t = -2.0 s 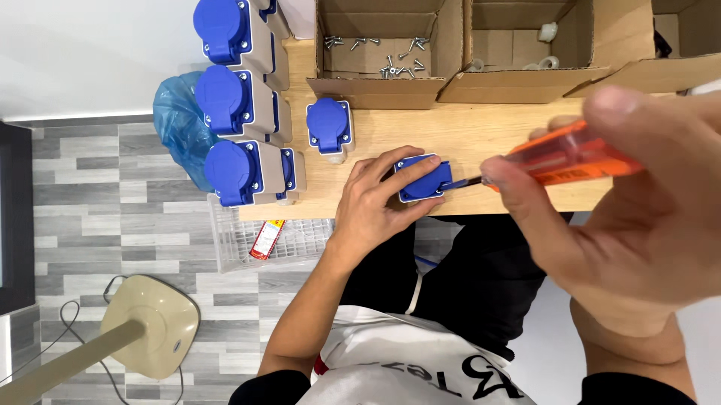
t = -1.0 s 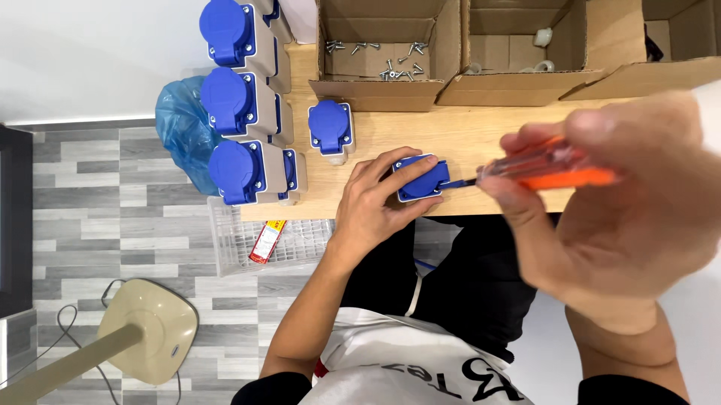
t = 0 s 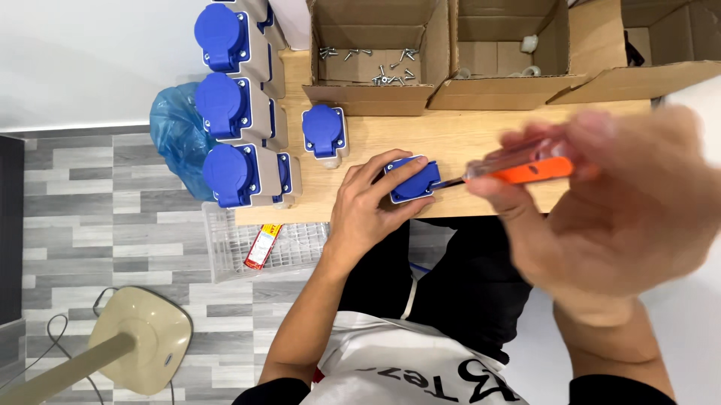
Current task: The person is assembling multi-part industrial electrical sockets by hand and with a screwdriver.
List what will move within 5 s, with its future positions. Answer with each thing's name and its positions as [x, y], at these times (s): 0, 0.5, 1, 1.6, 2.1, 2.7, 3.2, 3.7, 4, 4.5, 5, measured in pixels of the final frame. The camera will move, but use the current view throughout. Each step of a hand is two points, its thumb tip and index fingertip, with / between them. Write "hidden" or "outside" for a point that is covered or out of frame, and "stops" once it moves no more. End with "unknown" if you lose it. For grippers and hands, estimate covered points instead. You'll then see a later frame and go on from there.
orange-handled screwdriver: [484, 170] [485, 166] [487, 184] [518, 148] [512, 143] [611, 133] [585, 123] [517, 118] [503, 125] stops
blue-lidded white socket: [411, 180] [410, 179] [410, 178] [407, 179] [400, 176] [400, 178] [409, 170] [421, 167] stops
left hand: [432, 196]/[424, 160] [430, 196]/[420, 160] [431, 193]/[419, 159] [433, 195]/[420, 157] [428, 190]/[415, 153] [429, 190]/[413, 157] [419, 193]/[390, 149] [425, 195]/[412, 175] [421, 141]/[412, 121] [387, 54]/[385, 45] [380, 41]/[382, 40]
right hand: [470, 171]/[559, 131] [489, 163]/[602, 107] [499, 173]/[604, 124] [479, 132]/[629, 102] [474, 139]/[531, 117] [718, 118]/[688, 96] [523, 178]/[574, 131] [504, 149]/[505, 134] [498, 153]/[498, 140] stops

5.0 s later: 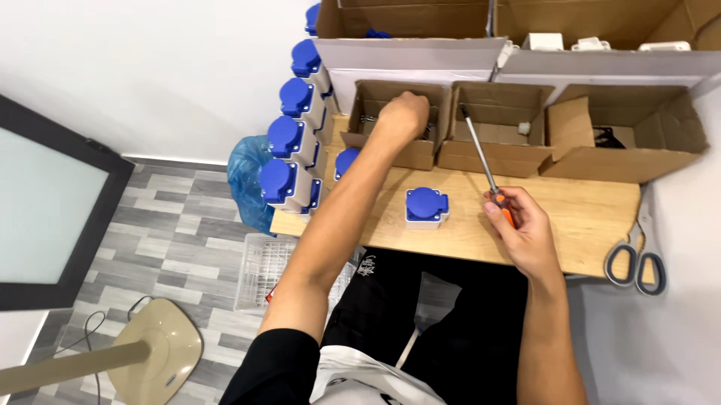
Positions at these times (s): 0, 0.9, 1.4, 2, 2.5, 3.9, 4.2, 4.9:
orange-handled screwdriver: [491, 180] [490, 184] [492, 184] [491, 185] [489, 177] [507, 214] [506, 217] [414, 175]
left hand: [410, 118]/[413, 118] [401, 215]/[401, 210] [405, 215]/[403, 210] [403, 214]/[408, 212] [410, 215]/[404, 208] [408, 218]/[408, 216] stops
right hand: [487, 206]/[488, 194] [489, 210]/[491, 200] [489, 209]/[492, 198] [489, 211]/[493, 198] [483, 212]/[502, 181] [552, 221]/[581, 181] [552, 230]/[581, 184] [418, 189]/[415, 141]

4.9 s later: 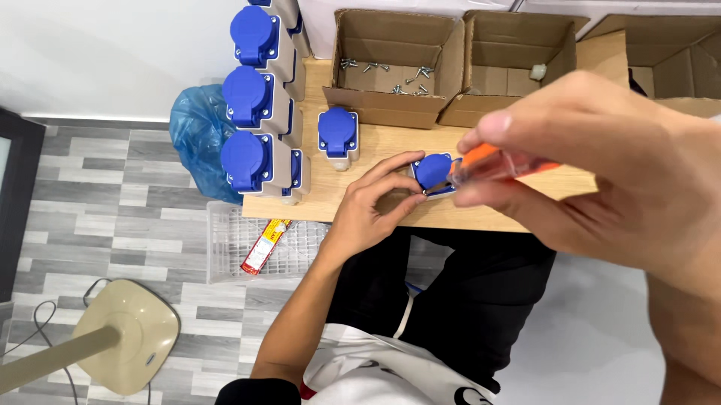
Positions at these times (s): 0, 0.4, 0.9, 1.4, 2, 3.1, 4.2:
orange-handled screwdriver: [471, 169] [467, 155] [483, 151] [477, 157] [466, 158] [476, 152] [493, 153]
left hand: [422, 198]/[423, 192] [423, 198]/[422, 192] [423, 197]/[422, 190] [423, 197]/[423, 191] [422, 197]/[423, 191] [427, 200]/[435, 170] [450, 197]/[463, 158]
right hand: [470, 186]/[482, 120] [465, 159]/[491, 98] [447, 159]/[491, 90] [451, 172]/[480, 99] [482, 151]/[469, 99] [438, 164]/[489, 99] [518, 131]/[508, 82]

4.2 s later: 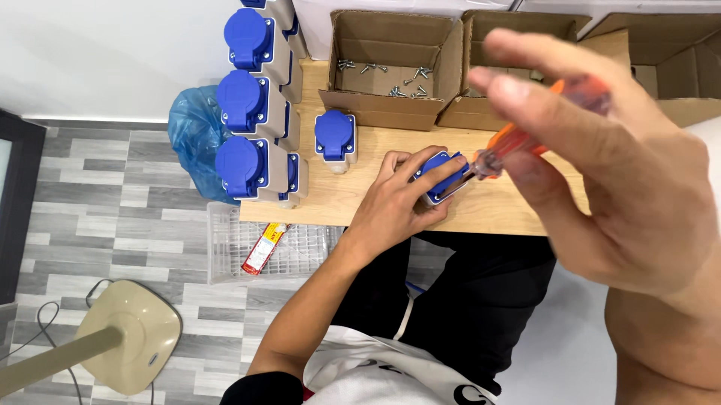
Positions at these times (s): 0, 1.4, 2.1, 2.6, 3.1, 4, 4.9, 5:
orange-handled screwdriver: [490, 161] [493, 161] [485, 169] [486, 177] [497, 172] [507, 167] stops
blue-lidded white socket: [440, 177] [441, 176] [439, 176] [443, 176] [436, 177] [442, 179] [430, 166] [430, 166]
left hand: [449, 200]/[462, 161] [450, 199]/[460, 161] [448, 200]/[458, 162] [451, 198]/[462, 161] [450, 198]/[459, 164] [444, 207]/[438, 157] [414, 197]/[426, 146] [440, 199]/[431, 150]
right hand: [516, 138]/[504, 89] [480, 143]/[533, 67] [464, 182]/[539, 105] [483, 185]/[529, 113] unknown

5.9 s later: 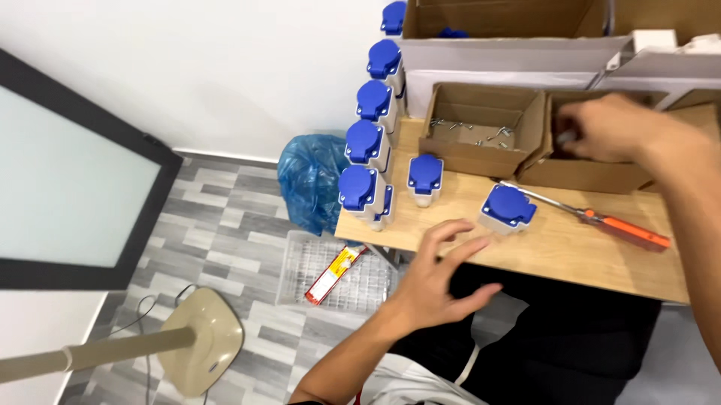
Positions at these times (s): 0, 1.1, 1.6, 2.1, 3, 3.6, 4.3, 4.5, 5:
blue-lidded white socket: [360, 190] [348, 194] [424, 289] [454, 273] [487, 269] [482, 259] [481, 258] [477, 256] [475, 263]
white plastic cable gland: [567, 138] [489, 326] [486, 320] [481, 303] hidden hidden hidden hidden [497, 293]
left hand: [493, 284]/[480, 237] [370, 215]/[340, 174] [410, 286]/[439, 262] [458, 286]/[445, 245] [506, 293]/[480, 241] [502, 280]/[473, 234] [499, 281]/[473, 231] [497, 278]/[467, 229] [491, 281]/[468, 237]
right hand: [574, 143]/[565, 138] [489, 340]/[488, 314] [487, 332]/[488, 314] [483, 311]/[490, 301] [511, 303]/[511, 300] [510, 282]/[513, 282] [505, 281]/[502, 280] [499, 282]/[513, 266] [497, 288]/[502, 290]

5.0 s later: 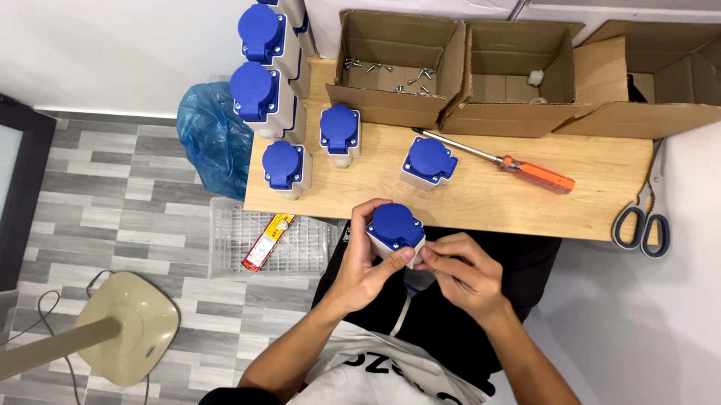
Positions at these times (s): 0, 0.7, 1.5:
blue-lidded white socket: [395, 232] [391, 249] [262, 235]
white plastic cable gland: [419, 260] [372, 257] [301, 254]
left hand: [412, 251]/[388, 203] [405, 273]/[382, 218] [273, 270]/[255, 200]
right hand: [419, 255]/[423, 256] [411, 280]/[431, 264] [455, 186]/[469, 209]

